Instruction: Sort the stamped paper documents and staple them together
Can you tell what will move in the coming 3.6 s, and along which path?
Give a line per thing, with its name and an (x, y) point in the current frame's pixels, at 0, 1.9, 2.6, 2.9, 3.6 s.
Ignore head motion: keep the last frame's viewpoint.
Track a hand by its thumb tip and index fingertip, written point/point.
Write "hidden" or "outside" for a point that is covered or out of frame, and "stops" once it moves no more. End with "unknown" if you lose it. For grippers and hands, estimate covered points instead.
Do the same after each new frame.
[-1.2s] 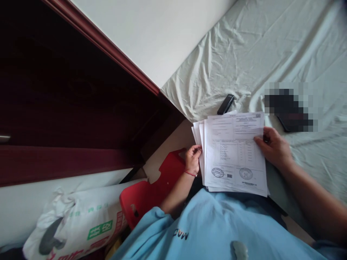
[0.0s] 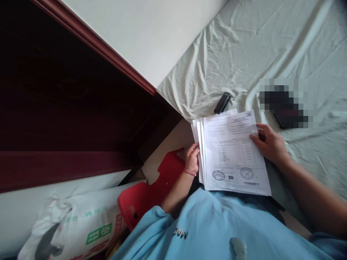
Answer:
left hand: (201, 149)/(200, 145) (203, 144)/(198, 151) (208, 146)/(208, 145) (206, 145)/(208, 146) (212, 149)/(212, 147)

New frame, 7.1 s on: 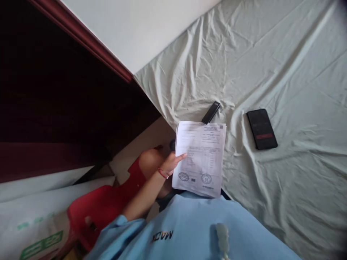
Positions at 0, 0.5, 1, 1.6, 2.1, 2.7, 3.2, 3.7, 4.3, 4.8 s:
stack of stamped paper documents: (200, 158) (207, 160) (214, 162) (216, 156) (219, 151) (217, 157) (217, 155) (217, 156) (216, 158) (216, 159)
left hand: (190, 157)/(190, 152) (192, 158)/(193, 154) (202, 175)/(201, 169) (199, 165)/(194, 163) (191, 162)/(185, 156) (193, 163)/(188, 157) (193, 161)/(190, 162) (189, 159)/(187, 162) (189, 158)/(182, 158) (187, 158)/(190, 165)

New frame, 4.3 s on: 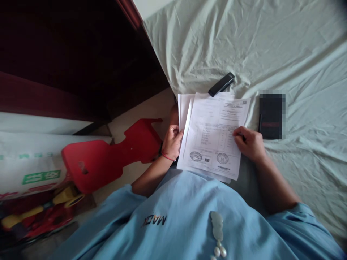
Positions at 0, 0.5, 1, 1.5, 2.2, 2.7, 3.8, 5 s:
stack of stamped paper documents: (213, 136) (212, 136) (211, 133) (210, 128) (211, 130) (211, 130) (211, 134) (207, 134)
left hand: (185, 129)/(178, 129) (183, 128)/(184, 136) (187, 132)/(182, 134) (179, 127)/(178, 130) (186, 127)/(181, 129) (179, 123)/(182, 129) (194, 129)/(193, 120) (189, 140)/(191, 131)
right hand: (238, 136)/(234, 136) (237, 137)/(235, 138) (238, 129)/(244, 119) (236, 130)/(242, 119) (239, 131)/(233, 127) (239, 132)/(233, 128) (234, 133)/(233, 124) (233, 146)/(226, 142)

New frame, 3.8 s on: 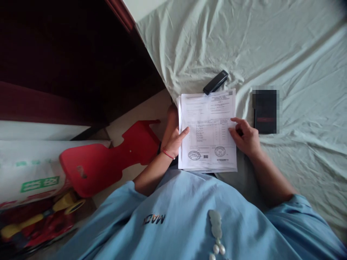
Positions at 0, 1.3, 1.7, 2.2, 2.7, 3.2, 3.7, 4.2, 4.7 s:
stack of stamped paper documents: (208, 131) (203, 132) (221, 132) (210, 150) (213, 150) (207, 137) (208, 136) (204, 140) (206, 140)
black stapler: (215, 82) (215, 82) (215, 82) (215, 82) (215, 82) (215, 82) (215, 82) (215, 82) (205, 91)
left hand: (191, 128)/(190, 119) (186, 139)/(188, 130) (187, 127)/(188, 107) (197, 132)/(199, 128) (197, 144)/(198, 133) (191, 130)/(191, 122) (188, 134)/(195, 132) (187, 133)/(192, 134) (191, 131)/(197, 134)
right hand: (231, 130)/(229, 121) (229, 142)/(222, 138) (245, 130)/(239, 118) (229, 143)/(221, 133) (229, 128)/(225, 125) (223, 130)/(223, 136) (220, 127)/(219, 129) (226, 77)/(231, 71) (196, 80)/(199, 70)

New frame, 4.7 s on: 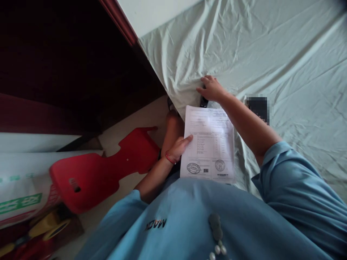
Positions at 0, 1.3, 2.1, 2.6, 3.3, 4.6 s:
stack of stamped paper documents: (208, 144) (209, 144) (208, 147) (212, 141) (210, 142) (215, 140)
black stapler: (204, 98) (205, 102) (205, 85) stops
left hand: (194, 135)/(198, 139) (196, 135)/(199, 139) (191, 149)/(193, 150) (197, 144)/(195, 139) (186, 141)/(181, 141) (189, 136)/(180, 126)
right hand: (196, 89)/(197, 80) (198, 94)/(194, 88) (225, 81)/(220, 78) (233, 132)/(235, 125) (232, 135)/(233, 127) (234, 135)/(237, 133)

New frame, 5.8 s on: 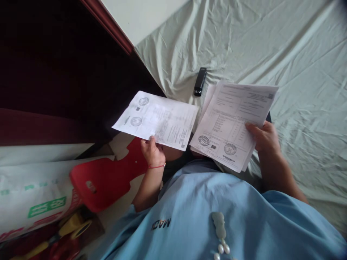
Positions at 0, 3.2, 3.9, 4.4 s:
stack of stamped paper documents: (233, 124) (219, 128) (232, 123) (239, 119)
single printed paper sheet: (156, 120) (189, 119) (184, 124) (186, 124)
left hand: (154, 134)/(149, 135) (189, 134)/(187, 139) (180, 132)/(175, 135) (178, 132)/(175, 133)
right hand: (245, 125)/(245, 121) (232, 127)/(232, 126) (244, 124)/(244, 123) (253, 124)/(251, 123)

